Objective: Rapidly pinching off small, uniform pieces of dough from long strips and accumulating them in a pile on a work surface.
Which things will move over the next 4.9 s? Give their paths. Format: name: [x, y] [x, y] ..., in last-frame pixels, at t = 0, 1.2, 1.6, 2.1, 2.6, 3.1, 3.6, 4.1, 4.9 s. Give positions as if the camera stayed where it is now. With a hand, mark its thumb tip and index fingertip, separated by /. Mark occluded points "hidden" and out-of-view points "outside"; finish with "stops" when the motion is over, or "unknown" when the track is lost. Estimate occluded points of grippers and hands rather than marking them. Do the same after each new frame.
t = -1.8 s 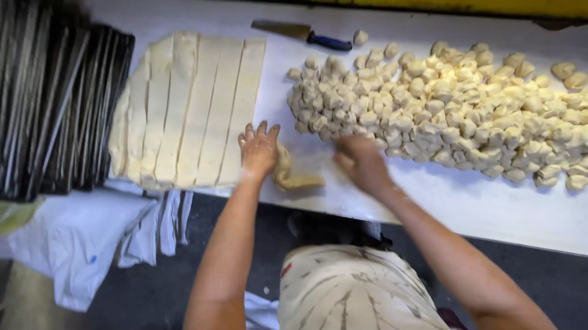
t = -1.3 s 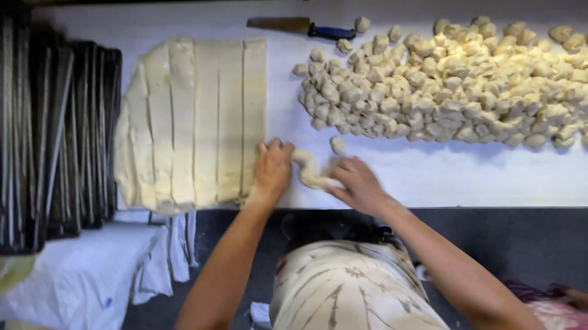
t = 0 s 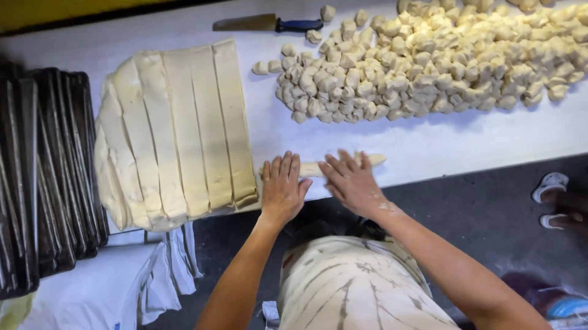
short rolled dough rope: [314, 168] [311, 171] [304, 172] [304, 168] [287, 173] [290, 172] [281, 174] [281, 175] [272, 171]
left hand: [312, 180]/[298, 157] [364, 166]/[361, 169] [346, 168]/[341, 154] [352, 158]/[353, 160] [328, 170]/[325, 152] [345, 150]/[334, 156] [320, 175]/[320, 159] [311, 164]/[309, 156] [300, 166]/[298, 153]
right hand: [327, 186]/[319, 164] [372, 162]/[369, 170] [385, 143]/[388, 137] [363, 168]/[356, 177] [331, 149]/[336, 160] [325, 218]/[319, 211] [321, 152]/[326, 164] [366, 150]/[365, 130] [351, 149]/[351, 129]

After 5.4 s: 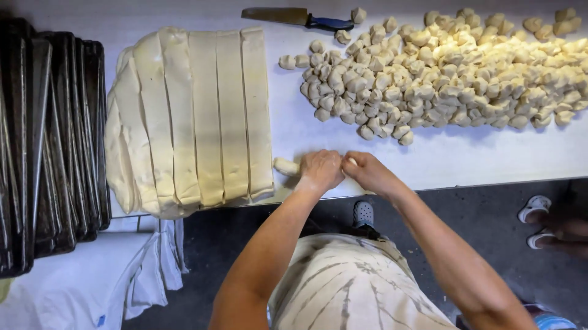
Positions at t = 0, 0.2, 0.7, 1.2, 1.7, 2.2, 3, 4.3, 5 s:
short rolled dough rope: [294, 169] [294, 168] [292, 168] [317, 162] [305, 163] [313, 167] [316, 160] [375, 141] [320, 145]
left hand: [334, 168]/[333, 165] [338, 167]/[330, 148] [331, 172]/[327, 166] [316, 172]/[310, 159] [328, 153]/[322, 156] [311, 174]/[311, 163] [314, 168]/[305, 158] [380, 146]/[375, 137] [328, 147]/[323, 144]
right hand: [344, 163]/[341, 167] [347, 176]/[344, 160] [331, 150]/[334, 159] [342, 147]/[344, 141] [339, 198]/[327, 208] [321, 153]/[320, 162] [340, 141]/[335, 141] [387, 123]/[371, 125] [323, 128]/[330, 136]

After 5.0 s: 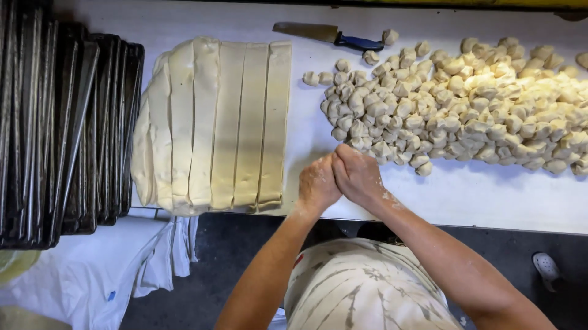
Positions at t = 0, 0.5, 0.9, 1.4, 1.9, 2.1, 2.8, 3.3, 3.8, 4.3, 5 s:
short rolled dough rope: [331, 170] [310, 132] hidden hidden hidden hidden hidden hidden hidden hidden hidden
long flat dough strip: [276, 125] [276, 125] [276, 125] [276, 125] [276, 125] [276, 125] [276, 125] [280, 127] [277, 132] [267, 110] [258, 113]
left hand: [339, 172]/[334, 168] [315, 128]/[307, 139] [355, 149]/[387, 181] [360, 158]/[368, 134] [388, 160]/[394, 142] [415, 142]/[416, 119] [257, 151]/[252, 133] [234, 142]/[228, 125] [248, 78]/[251, 53] [253, 81]/[255, 70] [211, 79]/[220, 78]
right hand: [335, 155]/[341, 163] [343, 226]/[334, 202] [363, 159]/[360, 166] [419, 178]/[442, 161] [390, 162]/[398, 148] [425, 143]/[433, 125] [311, 123]/[306, 114] [266, 59]/[261, 39] [277, 113]/[270, 94] [259, 104]/[274, 67] [250, 176]/[245, 163]

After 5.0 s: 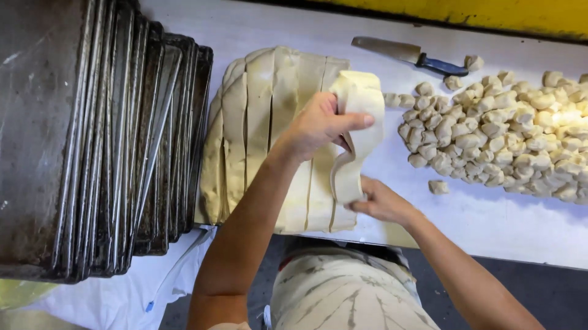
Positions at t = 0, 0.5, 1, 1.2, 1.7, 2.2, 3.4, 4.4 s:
long flat dough strip: [360, 142] [363, 164] [415, 219] [434, 228] [408, 217] [423, 217] [425, 219] [428, 225]
small dough piece: [438, 187] [438, 187] [438, 187] [438, 187] [438, 187] [442, 180] hidden [378, 151]
left hand: [372, 123]/[372, 119] [360, 120]/[356, 116] [388, 198]/[376, 192] [433, 241]/[415, 226] [505, 257]/[483, 235] [529, 210]/[527, 197] [498, 203]/[507, 175] [540, 227]/[536, 207]
right hand: [347, 208]/[340, 193] [364, 200]/[354, 203] [479, 242]/[476, 236] [500, 258]/[517, 219] [508, 265]/[514, 237] [523, 211]/[524, 197] [550, 239]/[555, 219] [521, 234]/[523, 205]

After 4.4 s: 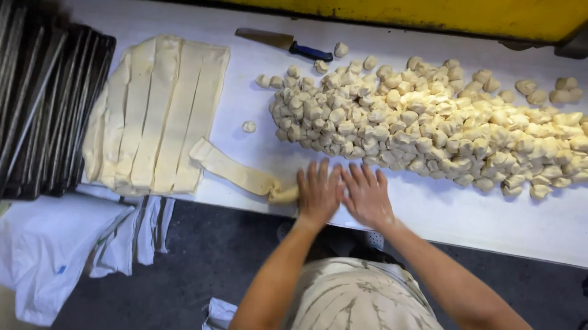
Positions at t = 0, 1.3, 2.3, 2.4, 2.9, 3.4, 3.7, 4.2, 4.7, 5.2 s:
long flat dough strip: [276, 190] [277, 192] [267, 189] [267, 187] [263, 186] [259, 184] [257, 183] stops
left hand: [340, 183]/[339, 165] [369, 170]/[359, 177] [345, 170]/[336, 170] [353, 201]/[341, 158] [341, 188]/[335, 185] [319, 186]/[313, 176] [324, 190]/[320, 185] [314, 188]/[305, 175] [329, 188]/[326, 187] [310, 189]/[306, 180]
right hand: [341, 195]/[343, 168] [369, 226]/[362, 231] [339, 222]/[337, 219] [360, 162]/[352, 138] [336, 169]/[342, 179] [351, 157]/[352, 150] [321, 168]/[327, 180] [353, 149]/[356, 135] [329, 172]/[333, 175] [314, 172]/[318, 163]

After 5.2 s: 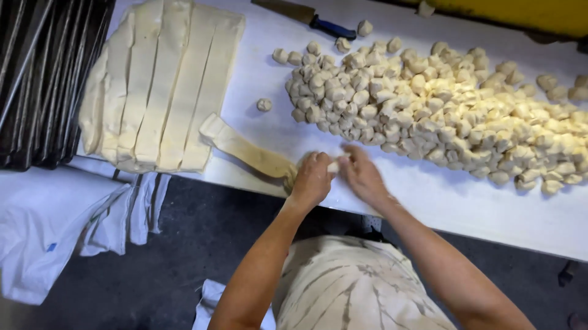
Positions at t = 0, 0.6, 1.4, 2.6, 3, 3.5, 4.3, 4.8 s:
long flat dough strip: [273, 165] [271, 164] [267, 161] [254, 155] [254, 156] [247, 151] [239, 147] [236, 147]
left hand: [331, 174]/[327, 164] [351, 161]/[337, 141] [342, 148]/[332, 152] [308, 170]/[304, 157] [317, 166]/[314, 162] [299, 167]/[294, 155] [287, 161]/[281, 142] [294, 156]/[294, 158]
right hand: [340, 156]/[342, 147] [358, 180]/[352, 172] [335, 220]/[331, 221] [328, 143]/[328, 140] [321, 147]/[322, 155] [311, 145]/[316, 140] [321, 129]/[324, 122] [300, 148]/[300, 156]

